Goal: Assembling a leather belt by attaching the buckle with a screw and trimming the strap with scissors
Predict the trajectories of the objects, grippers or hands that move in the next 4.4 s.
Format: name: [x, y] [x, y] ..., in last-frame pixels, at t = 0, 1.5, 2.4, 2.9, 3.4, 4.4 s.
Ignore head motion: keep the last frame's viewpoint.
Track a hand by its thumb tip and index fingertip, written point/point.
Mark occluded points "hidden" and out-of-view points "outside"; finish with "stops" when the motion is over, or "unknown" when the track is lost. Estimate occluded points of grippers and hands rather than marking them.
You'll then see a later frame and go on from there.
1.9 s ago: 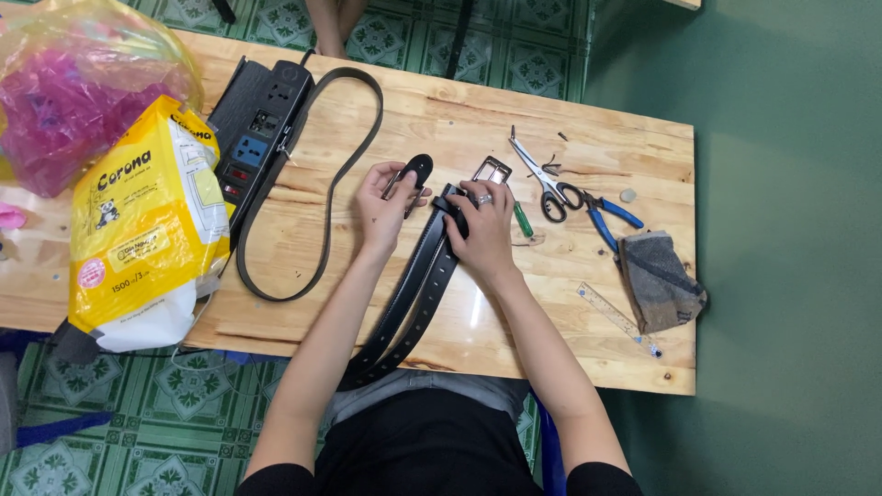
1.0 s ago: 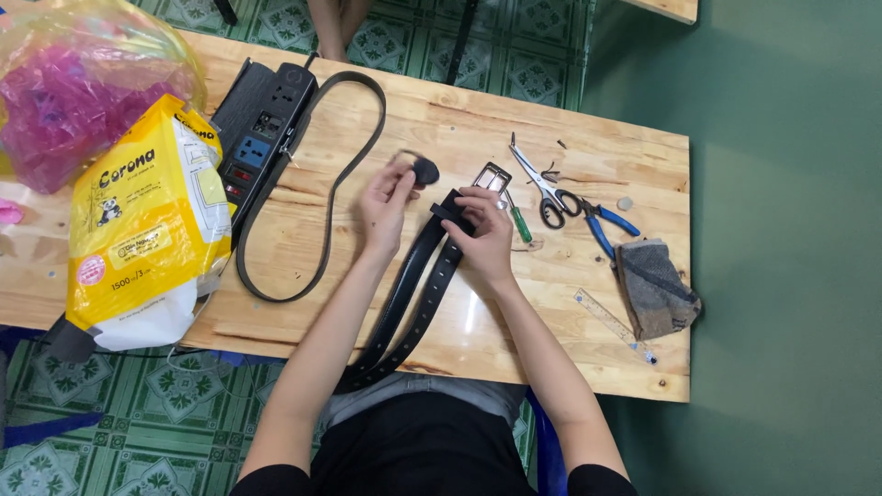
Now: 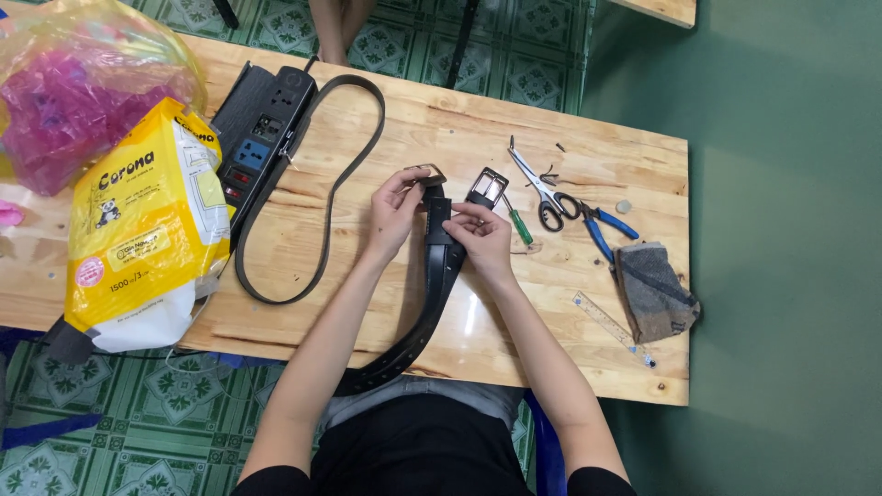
black leather belt: [433, 300] [437, 297] [429, 295] [402, 301] [405, 299] [405, 294]
left hand: [423, 184]/[429, 170] [426, 189]/[426, 175] [440, 208]/[429, 176] [417, 189]/[407, 166] [430, 196]/[423, 170] [431, 196]/[426, 172]
right hand: [444, 225]/[455, 204] [439, 227]/[449, 206] [447, 220]/[452, 206] [560, 191]/[559, 188] [589, 195]/[592, 192] [548, 217]/[552, 211]

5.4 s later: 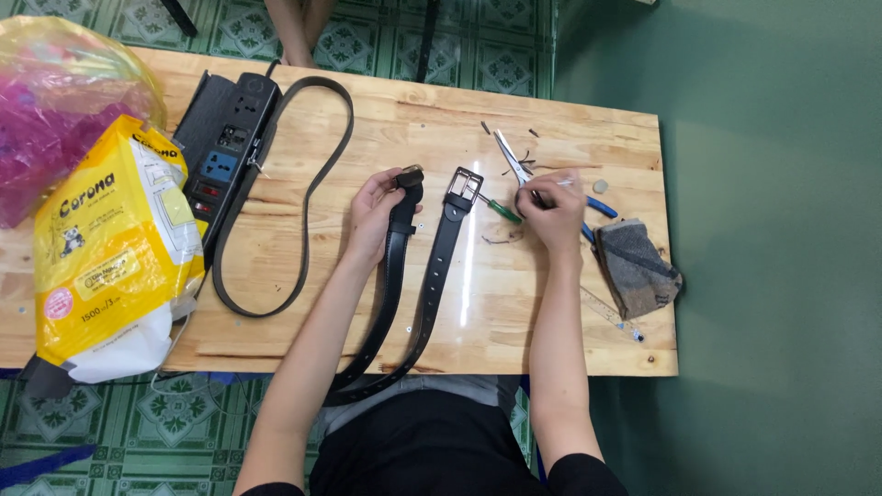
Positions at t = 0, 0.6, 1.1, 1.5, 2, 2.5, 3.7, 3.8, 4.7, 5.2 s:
metal buckle with black leather tab: [409, 179] [417, 186] [423, 192] [424, 195] [421, 194] [422, 196] [423, 200] [424, 200] [438, 188] [433, 195]
left hand: [405, 192]/[401, 171] [412, 192]/[408, 172] [424, 207]/[415, 182] [428, 209]/[419, 183] [424, 207]/[417, 178] [427, 207]/[420, 182] [431, 216]/[422, 185] [432, 217]/[421, 182] [421, 224]/[415, 194] [434, 223]/[423, 198]
right hand: [518, 192]/[520, 191] [443, 208]/[448, 205] [439, 205]/[444, 196] [436, 208]/[439, 200] [437, 207]/[429, 208] [433, 213]/[429, 209] [437, 216]/[441, 194] [441, 213]/[448, 192] [440, 206]/[444, 191] [433, 213]/[434, 200]

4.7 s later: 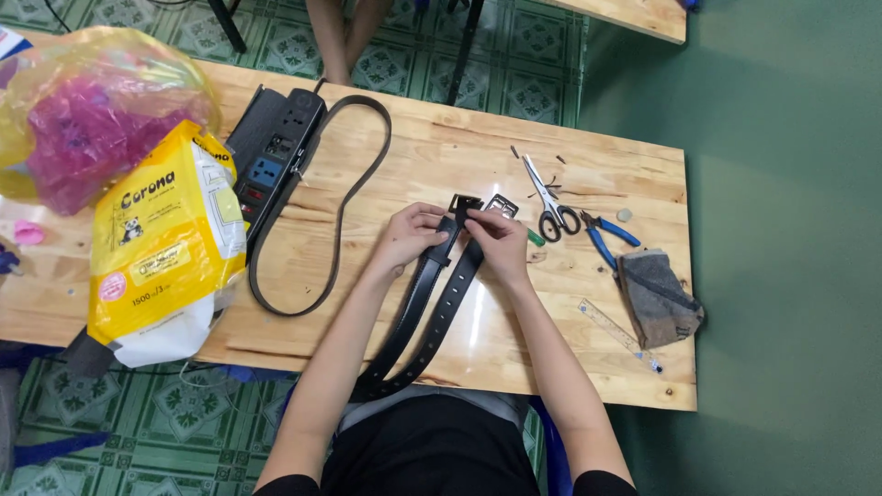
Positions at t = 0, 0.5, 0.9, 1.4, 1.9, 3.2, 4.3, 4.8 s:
left hand: [446, 239]/[442, 210] [460, 239]/[451, 214] [457, 226]/[443, 211] [462, 228]/[448, 209] [461, 228]/[451, 212] [462, 233]/[442, 189] [460, 230]/[452, 199] [461, 231]/[452, 200]

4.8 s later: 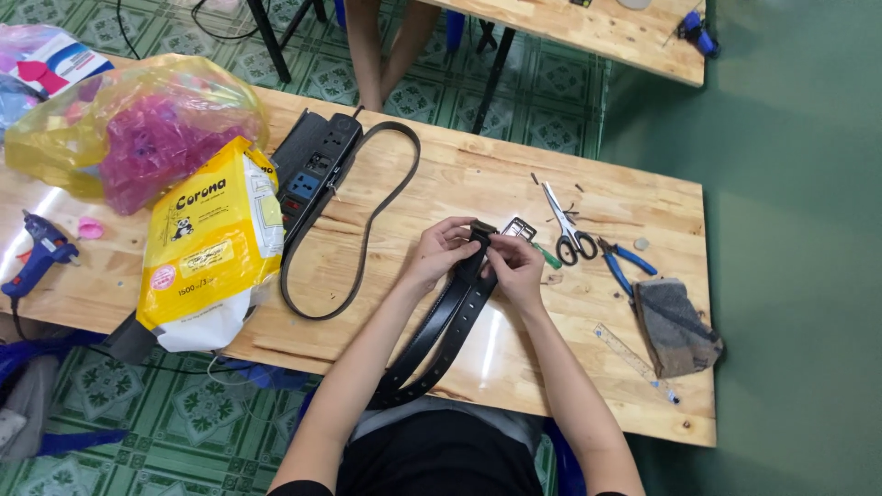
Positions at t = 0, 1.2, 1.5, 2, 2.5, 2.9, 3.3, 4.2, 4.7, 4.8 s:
left hand: [482, 248]/[475, 219] [471, 241]/[468, 231] [472, 238]/[475, 245] [475, 232]/[473, 244] stops

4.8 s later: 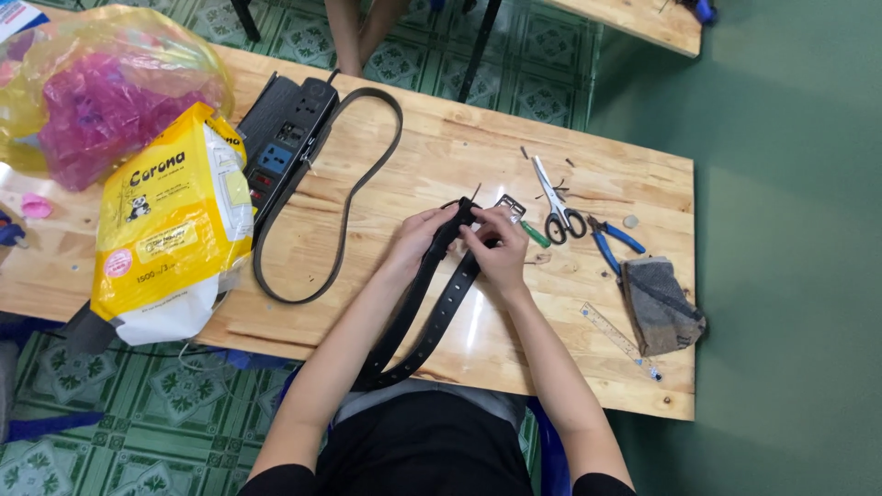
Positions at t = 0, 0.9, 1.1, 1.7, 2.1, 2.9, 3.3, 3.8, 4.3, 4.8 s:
metal buckle with black leather tab: [464, 209] [467, 210] [466, 210] [466, 210] [465, 211] [462, 211] [462, 208] [462, 208] [470, 211] [482, 185]
left hand: [464, 205]/[458, 217] [463, 207]/[459, 221] [463, 210]/[458, 222] [464, 211]/[458, 222] [463, 223]/[461, 220] [463, 225]/[457, 215] [459, 221]/[450, 207] [459, 222]/[450, 206] [464, 228]/[456, 208] [470, 253]/[462, 245]
right hand: [463, 225]/[473, 209] [463, 226]/[474, 210] [464, 225]/[473, 209] [463, 226]/[472, 210] [463, 227]/[474, 216] [462, 230]/[463, 228] [465, 230]/[464, 227] [465, 228]/[466, 227] [467, 226]/[469, 232] [482, 196]/[485, 206]

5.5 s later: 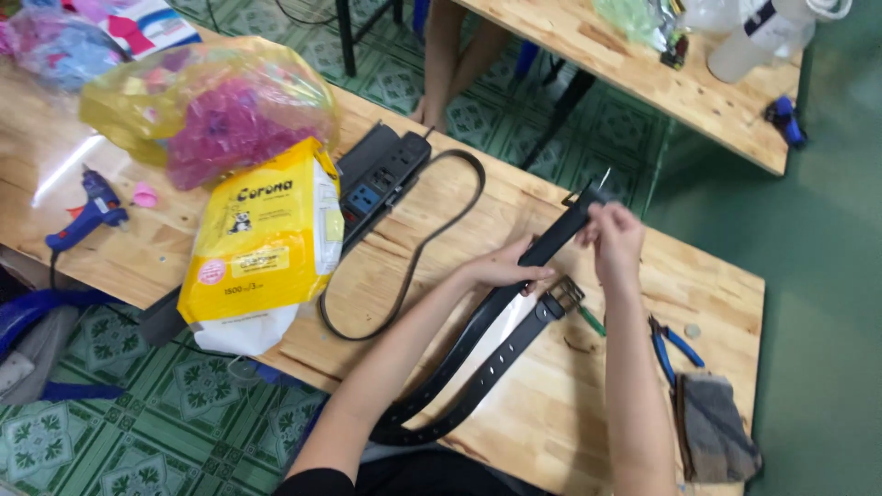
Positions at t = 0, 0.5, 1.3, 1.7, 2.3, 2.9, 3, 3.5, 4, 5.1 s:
metal buckle with black leather tab: [593, 197] [552, 227] [556, 229] [562, 230] [558, 234] [563, 234] [564, 232] [564, 237] [558, 233] [556, 233]
left hand: [552, 272]/[547, 254] [526, 262]/[531, 233] [534, 255]/[549, 220] [539, 236]/[545, 228] [539, 252]/[545, 233] [548, 251]/[547, 244] [553, 251]/[551, 245] [550, 243]/[551, 247] [546, 232]/[550, 238] [544, 230]/[538, 238]
right hand: [590, 207]/[594, 218] [549, 235]/[550, 240] [552, 244]/[554, 249] [559, 239]/[562, 243] [556, 241]/[562, 250] [567, 239]/[568, 245] [566, 240]/[568, 245] [568, 242]/[573, 247] [563, 240]/[578, 237] [555, 238]/[571, 229]

